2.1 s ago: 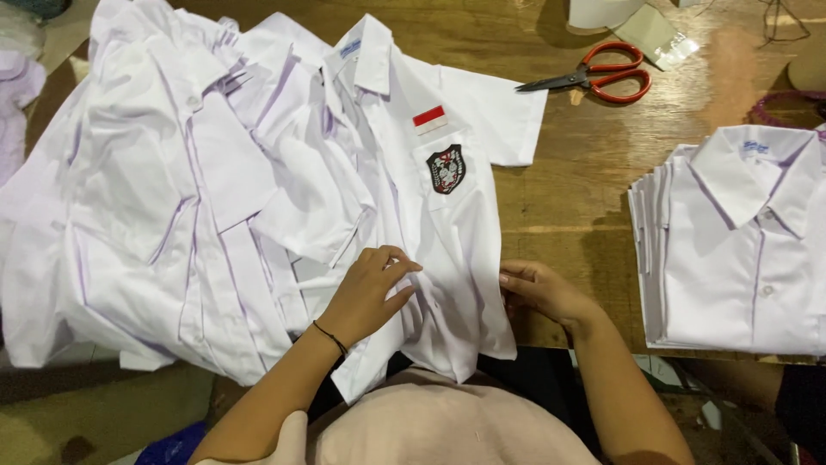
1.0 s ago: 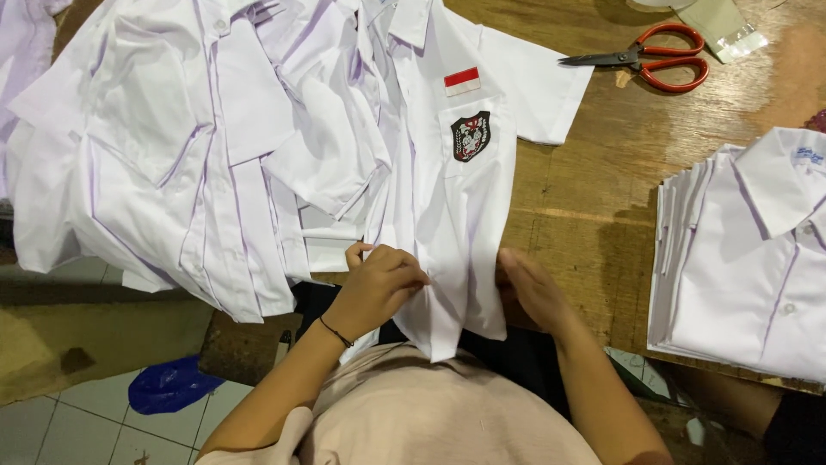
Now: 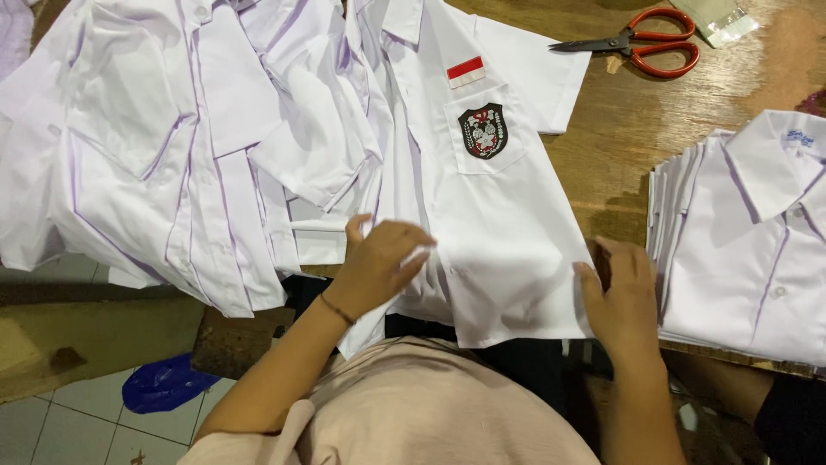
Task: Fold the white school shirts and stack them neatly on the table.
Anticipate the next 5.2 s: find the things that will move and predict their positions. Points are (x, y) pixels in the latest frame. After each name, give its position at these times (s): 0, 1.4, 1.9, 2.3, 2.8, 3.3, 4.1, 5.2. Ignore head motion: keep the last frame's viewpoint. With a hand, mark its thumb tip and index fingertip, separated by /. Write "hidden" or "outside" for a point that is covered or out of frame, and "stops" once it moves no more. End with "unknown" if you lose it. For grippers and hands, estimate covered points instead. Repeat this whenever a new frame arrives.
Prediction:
white school shirt with flag patch and pocket badge: (462, 187) (445, 185) (442, 185) (441, 184) (440, 185) (446, 189) stops
left hand: (429, 256)/(430, 244) (437, 213)/(420, 173) (417, 181)/(402, 147) (417, 177)/(402, 143) (423, 170)/(403, 133) (444, 191)/(427, 146) (456, 208)/(442, 165) (460, 209)/(454, 165)
right hand: (584, 266)/(603, 241) (441, 218)/(444, 217) (447, 205)/(444, 198) (448, 203)/(444, 197) (451, 200)/(446, 196) (495, 159)/(494, 130) (490, 208)/(508, 159) (543, 279)/(552, 252)

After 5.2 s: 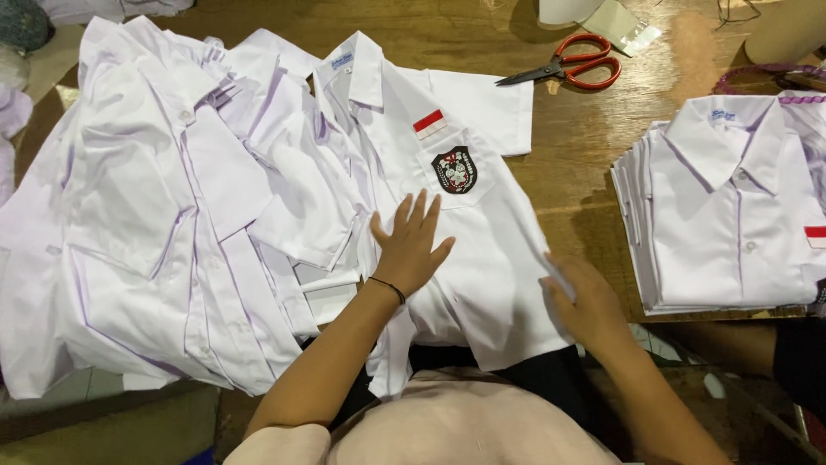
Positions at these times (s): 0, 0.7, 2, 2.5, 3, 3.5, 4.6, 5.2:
white school shirt with flag patch and pocket badge: (439, 222) (436, 223) (473, 227) (467, 239) (452, 242) (440, 256) stops
left hand: (452, 236)/(437, 199) (488, 147)/(486, 139) (378, 113)/(374, 85) (267, 207)/(265, 187) (237, 226)/(250, 205) (245, 281)/(258, 269) (401, 246)/(397, 209) (357, 280)/(357, 246)
right hand: (543, 283)/(544, 257) (531, 318)/(516, 289) (686, 193)/(699, 191) (602, 256)/(642, 232) (621, 225)/(640, 188) (603, 218)/(622, 182) (542, 237)/(548, 207) (531, 297)/(518, 267)

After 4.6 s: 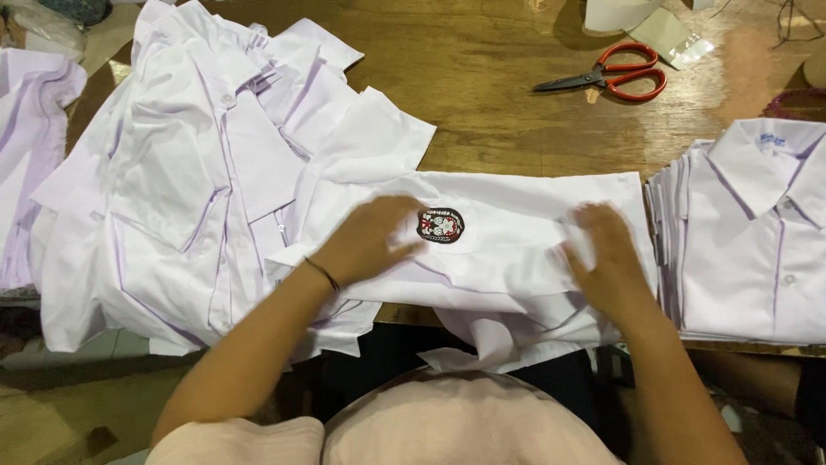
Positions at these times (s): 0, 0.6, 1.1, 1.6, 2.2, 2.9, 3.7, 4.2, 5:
white school shirt with flag patch and pocket badge: (465, 256) (461, 257) (459, 260) (451, 264) (446, 281) (454, 284) (459, 284) (459, 262) (457, 263)
left hand: (423, 243)/(422, 206) (377, 273)/(380, 239) (306, 325)/(252, 304) (267, 344)/(273, 302) (265, 343)/(269, 310) (392, 369)/(396, 372) (328, 185)/(313, 180) (334, 154)/(312, 117) (437, 220)/(427, 182)
right hand: (567, 247)/(576, 217) (549, 308)/(539, 275) (479, 385)/(499, 326) (548, 333)/(540, 325) (545, 400)/(545, 409) (544, 235)/(543, 234) (572, 181)/(574, 187) (583, 157)/(597, 125) (582, 183)/(609, 157)

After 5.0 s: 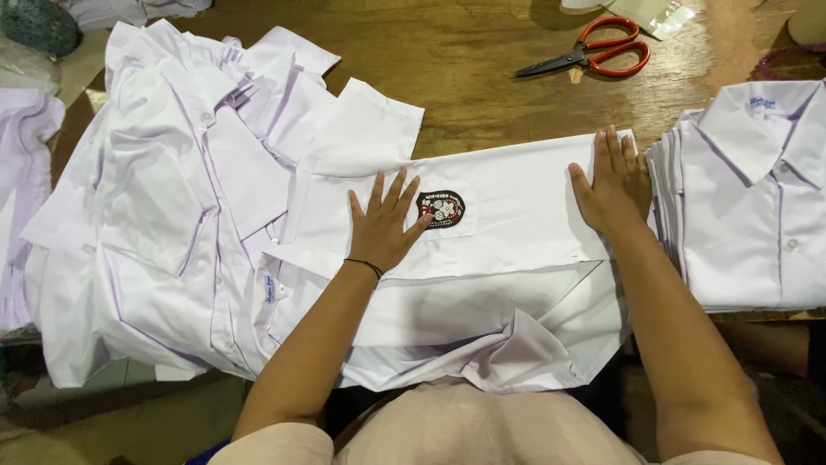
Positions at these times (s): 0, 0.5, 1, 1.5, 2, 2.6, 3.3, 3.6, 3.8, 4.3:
left hand: (430, 217)/(417, 179) (416, 218)/(406, 185) (293, 210)/(266, 204) (283, 214)/(266, 222) (302, 204)/(278, 188) (424, 267)/(411, 230) (424, 266)/(411, 231) (425, 266)/(412, 231) (425, 267)/(411, 232) (553, 300)/(571, 284)
right hand: (573, 165)/(598, 136) (581, 233)/(592, 203) (617, 280)/(638, 250) (629, 304)/(633, 264) (570, 314)/(570, 289) (603, 310)/(649, 279) (585, 317)/(616, 281) (604, 303)/(639, 267) (608, 305)/(653, 277) (565, 310)/(579, 282)

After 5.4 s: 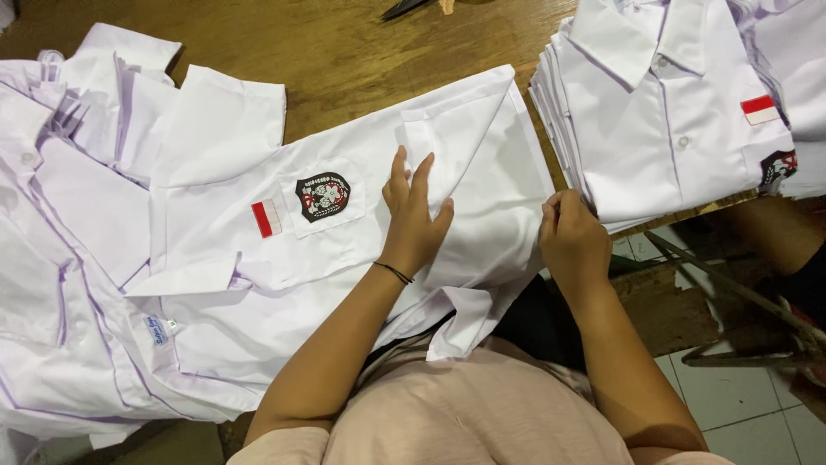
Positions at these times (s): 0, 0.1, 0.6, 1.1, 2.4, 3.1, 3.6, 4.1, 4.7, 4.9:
left hand: (448, 205)/(431, 157) (452, 203)/(439, 155) (517, 213)/(536, 186) (532, 213)/(542, 195) (531, 237)/(526, 181) (530, 238)/(527, 182) (533, 240)/(525, 184) (535, 241)/(537, 191) (497, 189)/(502, 164) (492, 194)/(485, 153)
right hand: (547, 207)/(553, 213) (543, 208)/(551, 213) (548, 207)/(558, 210) (545, 223)/(553, 223) (555, 226)/(551, 222) (565, 256)/(570, 254) (535, 208)/(543, 212) (604, 255)/(613, 256) (511, 146)/(516, 130) (511, 140)/(517, 133)

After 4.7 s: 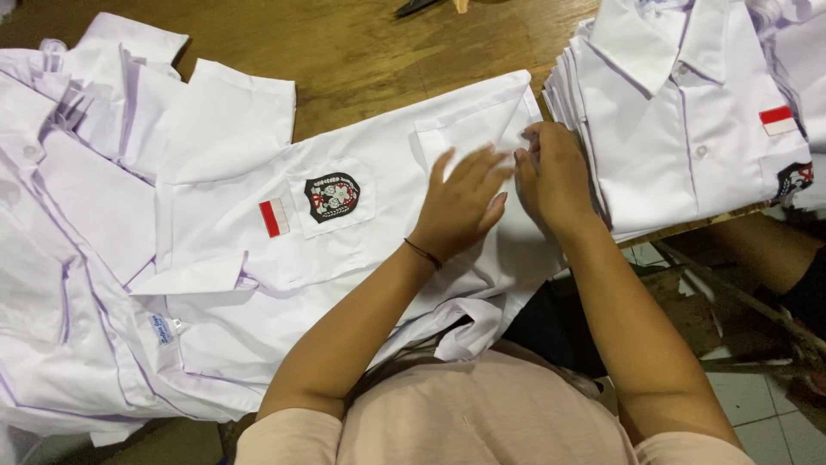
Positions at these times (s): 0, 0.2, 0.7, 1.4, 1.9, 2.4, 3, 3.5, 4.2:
left hand: (507, 194)/(512, 169) (501, 199)/(495, 158) (498, 199)/(491, 156) (518, 208)/(527, 169) (513, 242)/(502, 195) (380, 184)/(383, 171) (376, 183)/(349, 149) (346, 182)/(337, 149) (360, 177)/(338, 147)
right hand: (521, 151)/(527, 135) (520, 144)/(526, 138) (553, 180)/(563, 180) (573, 209)/(578, 229) (537, 176)/(539, 182) (399, 183)/(401, 141) (477, 130)/(496, 88) (342, 176)/(344, 139) (472, 120)/(497, 79)

